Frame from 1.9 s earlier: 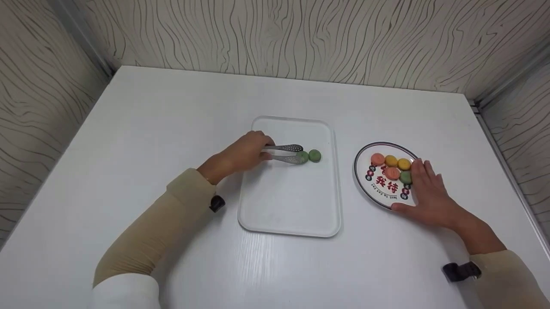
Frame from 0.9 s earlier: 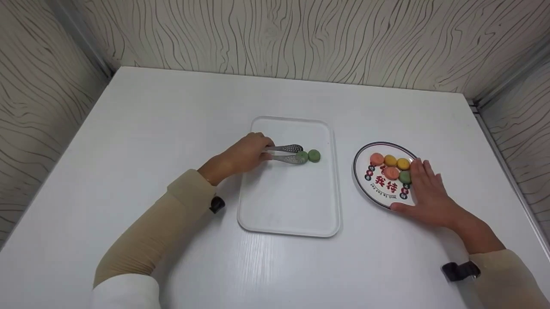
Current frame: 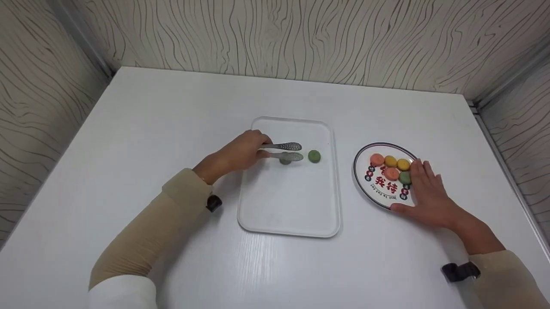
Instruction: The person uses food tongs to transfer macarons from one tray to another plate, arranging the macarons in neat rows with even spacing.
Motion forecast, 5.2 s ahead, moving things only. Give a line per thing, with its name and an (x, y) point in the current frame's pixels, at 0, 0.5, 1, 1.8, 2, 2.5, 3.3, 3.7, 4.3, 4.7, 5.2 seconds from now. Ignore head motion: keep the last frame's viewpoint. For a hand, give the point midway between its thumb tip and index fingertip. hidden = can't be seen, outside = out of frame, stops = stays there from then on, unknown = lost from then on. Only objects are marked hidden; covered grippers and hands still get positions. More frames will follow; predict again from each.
metal food tongs: (272, 150) (259, 149) (258, 152) (257, 152) (257, 152) (260, 150) (274, 145) (285, 143) (305, 145) (317, 147) (328, 150)
green macaron: (285, 159) (285, 159) (285, 159) (285, 158) (286, 158) (289, 156) (304, 151) (316, 151) (336, 152) (347, 157) (358, 160)
left hand: (277, 159) (264, 159) (262, 162) (261, 161) (261, 161) (264, 160) (277, 155) (288, 154) (307, 154) (319, 156) (330, 159)

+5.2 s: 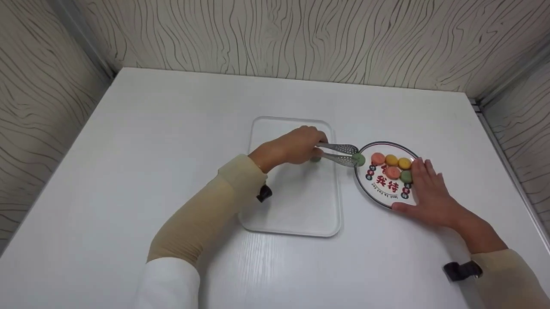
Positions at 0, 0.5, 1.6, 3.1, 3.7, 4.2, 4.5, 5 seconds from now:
metal food tongs: (328, 149) (339, 151) (352, 159) (352, 159) (358, 160) (358, 153) (354, 147) (340, 141)
green macaron: (358, 160) (369, 162) (377, 170) stops
left hand: (330, 158) (342, 160) (353, 167) (354, 169) (359, 169) (360, 161) (356, 154) (342, 150)

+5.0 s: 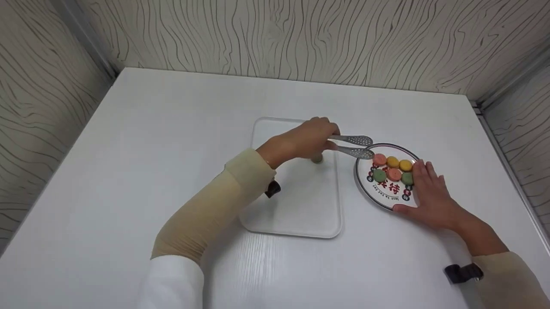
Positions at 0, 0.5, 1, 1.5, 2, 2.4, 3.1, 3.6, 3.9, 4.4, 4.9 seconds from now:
metal food tongs: (341, 143) (325, 141) (310, 140) (297, 141) (288, 145) (286, 148) (288, 150) (289, 152) (290, 152) stops
left hand: (344, 152) (329, 151) (315, 151) (302, 150) (293, 154) (291, 156) unknown

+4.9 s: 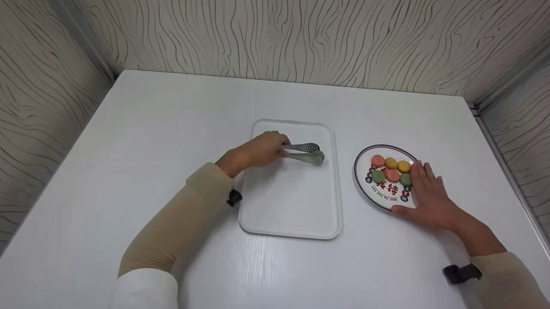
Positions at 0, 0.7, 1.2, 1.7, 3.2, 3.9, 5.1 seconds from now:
metal food tongs: (291, 150) (306, 148) (319, 151) (336, 159) (354, 175) (354, 174) (356, 170)
green macaron: (318, 157) (333, 155) (348, 160) (365, 168) (378, 186) stops
left hand: (295, 160) (309, 157) (322, 160) (338, 167) (358, 182) (357, 181) (356, 178)

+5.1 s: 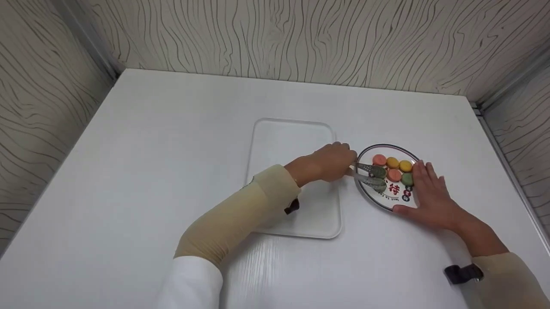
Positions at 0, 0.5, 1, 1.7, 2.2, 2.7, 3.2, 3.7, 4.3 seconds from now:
metal food tongs: (357, 170) (354, 164) (339, 155) (311, 140) (291, 134) (265, 132) (230, 131) (201, 133) (193, 141)
left hand: (358, 178) (353, 170) (342, 162) (315, 149) (295, 142) (269, 140) (236, 140) (208, 142) (200, 149)

